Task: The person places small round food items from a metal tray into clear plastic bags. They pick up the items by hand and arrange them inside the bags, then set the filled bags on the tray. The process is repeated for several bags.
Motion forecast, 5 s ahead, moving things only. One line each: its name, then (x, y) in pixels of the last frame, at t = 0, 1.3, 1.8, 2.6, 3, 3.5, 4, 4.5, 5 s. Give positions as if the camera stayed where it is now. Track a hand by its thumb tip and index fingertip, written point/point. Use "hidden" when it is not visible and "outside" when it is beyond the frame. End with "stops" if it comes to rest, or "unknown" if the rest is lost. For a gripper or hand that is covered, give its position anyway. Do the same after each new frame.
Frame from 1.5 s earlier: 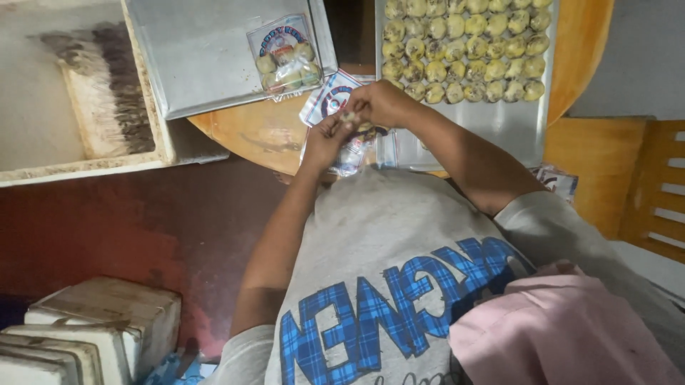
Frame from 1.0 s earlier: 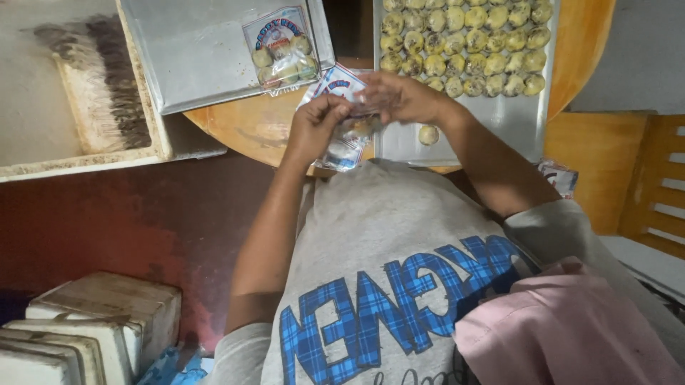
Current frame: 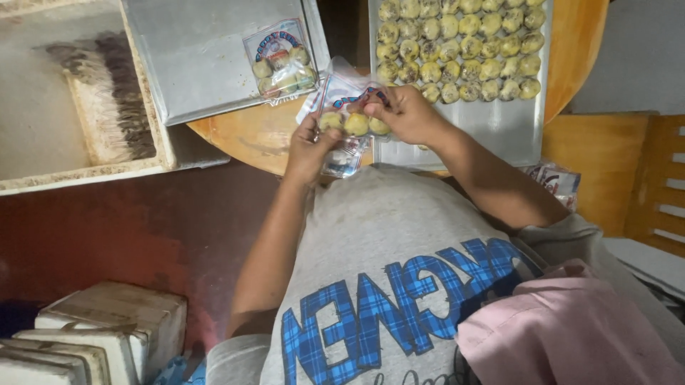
clear printed plastic bag: (353, 109) (364, 132) (363, 142) (358, 143) stops
round yellow pastry: hidden (376, 99) (366, 123) hidden hidden hidden hidden hidden hidden
round yellow pastry: (529, 89) (529, 89) (529, 89) (536, 92) (384, 91) (349, 127) hidden hidden hidden
round yellow pastry: (510, 90) (510, 90) (510, 90) (510, 90) (510, 90) (510, 90) (512, 93) (361, 91) (334, 124)
left hand: (342, 130)/(332, 113) (350, 132)/(350, 131) (350, 129)/(358, 123) (339, 125)/(348, 123) (341, 129)/(349, 126) (336, 127)/(346, 121) (334, 128)/(346, 126) (339, 150)/(343, 120) (350, 145)/(327, 109)
right hand: (358, 105)/(367, 115) (383, 98)/(372, 84) (374, 130)/(368, 134) (520, 98)/(546, 94) (375, 96)/(370, 92) (375, 87)/(367, 92) (501, 94)/(525, 93) (364, 94)/(354, 83) (332, 134)/(331, 126)

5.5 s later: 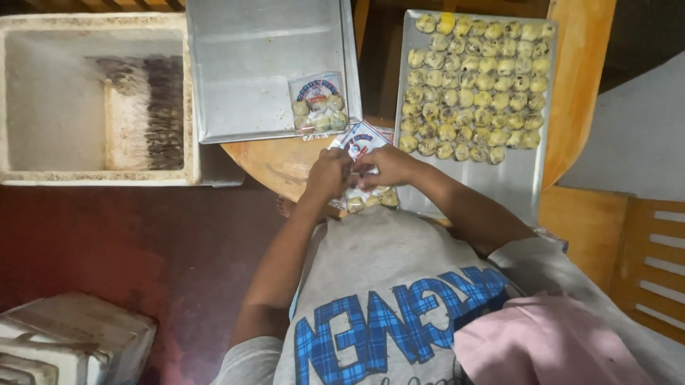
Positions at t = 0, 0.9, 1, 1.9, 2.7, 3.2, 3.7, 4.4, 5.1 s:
clear printed plastic bag: (368, 188) (368, 178) (362, 177) (322, 169) (326, 158) (297, 110) (322, 112) (289, 89) (292, 89)
left hand: (351, 181)/(349, 170) (349, 172)/(341, 168) (350, 170)/(341, 167) (313, 155)/(317, 150) (307, 145)/(304, 147) (280, 102)/(285, 104) (304, 97)/(305, 96) (279, 88)/(278, 87) (352, 161)/(357, 140)
right hand: (359, 187)/(354, 172) (371, 169)/(377, 161) (367, 165)/(366, 151) (332, 161)/(334, 162) (331, 157)/(325, 157) (299, 86)/(302, 90) (345, 95)/(345, 94) (264, 108)/(272, 83) (485, 134)/(519, 124)

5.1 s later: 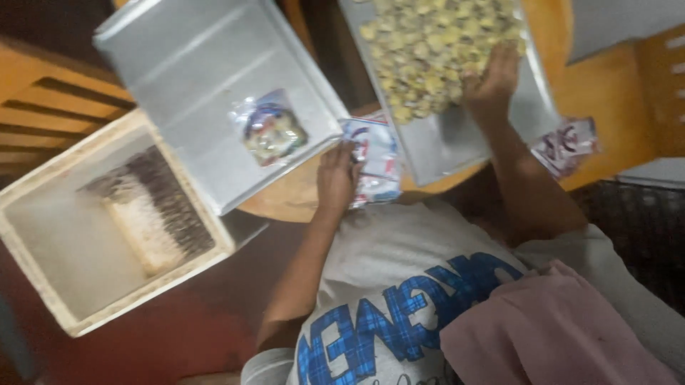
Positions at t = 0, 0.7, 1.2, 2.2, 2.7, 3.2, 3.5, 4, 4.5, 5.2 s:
round yellow pastry: (517, 49) (517, 49) (517, 49) (517, 49) (517, 49) (517, 49) (517, 49) (514, 76) (513, 100) (527, 98)
round yellow pastry: hidden (511, 52) (511, 52) (511, 52) (511, 52) (511, 52) (511, 52) (511, 69) (513, 89) (534, 78)
round yellow pastry: hidden hidden hidden (492, 60) (492, 60) (492, 60) (493, 65) (493, 85) stops
round yellow pastry: hidden hidden hidden (490, 79) (490, 80) (493, 82) (495, 84) (488, 105) stops
left hand: (361, 165)/(355, 144) (382, 157)/(371, 145) (369, 153)/(361, 145) (437, 125)/(431, 81) (448, 118)/(442, 80) (444, 116)/(442, 82) (445, 116)/(442, 82) (477, 132)/(485, 93) (461, 137)/(466, 111) (369, 140)/(356, 111)
right hand: (470, 71)/(499, 44) (479, 94)/(479, 74) (458, 110)/(459, 80) (439, 111)/(434, 73) (451, 104)/(440, 75) (453, 107)/(443, 81) (456, 110)/(446, 83) (513, 81)/(505, 64) (515, 99)/(512, 79) (518, 84)/(531, 66)

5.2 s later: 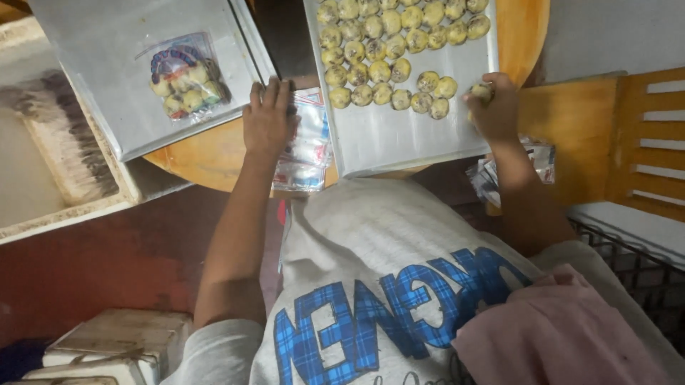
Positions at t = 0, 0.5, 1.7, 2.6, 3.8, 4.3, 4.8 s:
clear printed plastic bag: (304, 134) (304, 134) (303, 147) (305, 145) (325, 152) (324, 146) (331, 152)
round yellow pastry: (476, 112) (483, 105) (483, 105) (474, 101) (329, 127) (322, 119) (314, 132)
round yellow pastry: (482, 93) hidden (466, 89) (466, 89) (317, 114) (314, 103) (307, 120)
left hand: (297, 118)/(287, 82) (291, 121)/(291, 107) (284, 134)/(281, 137) (297, 134)/(290, 136) (313, 139)/(308, 133) (319, 143)/(307, 139) (319, 145)/(309, 137)
right hand: (465, 95)/(484, 79) (420, 109)/(431, 72) (310, 134)/(307, 123) (476, 81)/(503, 56) (322, 125)/(320, 108) (319, 116)/(319, 99) (313, 130)/(309, 113)

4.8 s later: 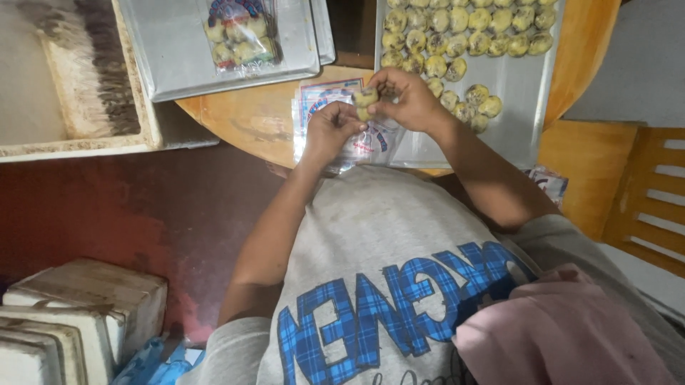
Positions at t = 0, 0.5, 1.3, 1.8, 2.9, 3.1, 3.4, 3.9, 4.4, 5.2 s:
clear printed plastic bag: (371, 137) (372, 135) (368, 134) (370, 140) (365, 134) (363, 137) (366, 134) (366, 140) (360, 105) (363, 100)
round yellow pastry: (365, 112) (373, 103) (382, 101) (373, 125) (379, 144) (378, 145) (380, 146) (380, 150) hidden hidden
round yellow pastry: (365, 97) (372, 88) (380, 86) (369, 112) hidden hidden hidden hidden hidden hidden
round yellow pastry: (448, 99) (448, 99) (448, 99) (448, 99) (448, 104) (443, 104) (381, 90) (354, 114) hidden hidden
left hand: (366, 126)/(359, 116) (369, 127)/(358, 116) (370, 131)/(359, 120) (368, 129)/(359, 114) (339, 108)/(350, 107) (339, 109)/(350, 108) (339, 109)/(352, 106) (359, 129)/(356, 110) (333, 86)/(338, 81) (360, 98)/(352, 93)
right hand: (368, 109)/(370, 90) (375, 101)/(377, 83) (381, 100)/(386, 83) (375, 123)/(373, 103) (440, 116)/(460, 99) (436, 112)/(447, 104) (383, 87)/(375, 80) (353, 106)/(349, 103) (369, 130)/(366, 91) (375, 111)/(377, 86)

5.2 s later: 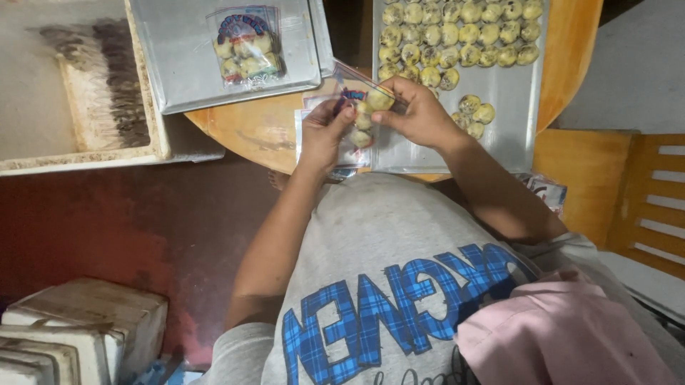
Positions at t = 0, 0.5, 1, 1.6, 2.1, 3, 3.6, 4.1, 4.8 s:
clear printed plastic bag: (361, 109) (368, 108) (367, 129) (363, 134) (363, 137) (357, 153) stops
round yellow pastry: (484, 113) (484, 113) (484, 113) (482, 113) (467, 84) (357, 131) (369, 137) (361, 136) (351, 135)
left hand: (358, 107)/(350, 103) (375, 148)/(352, 106) (355, 128)/(352, 126) (347, 133)/(353, 138) (346, 138)/(348, 140) (346, 131)/(354, 131) (345, 132)/(350, 128) (351, 150)/(345, 126) (354, 157)/(340, 119)
right hand: (372, 119)/(373, 96) (374, 112)/(373, 96) (376, 128)/(368, 118) (459, 119)/(474, 94) (469, 92)/(478, 93) (360, 134)/(354, 129) (369, 131)/(365, 129) (365, 142)/(365, 131) (366, 143)/(365, 137)

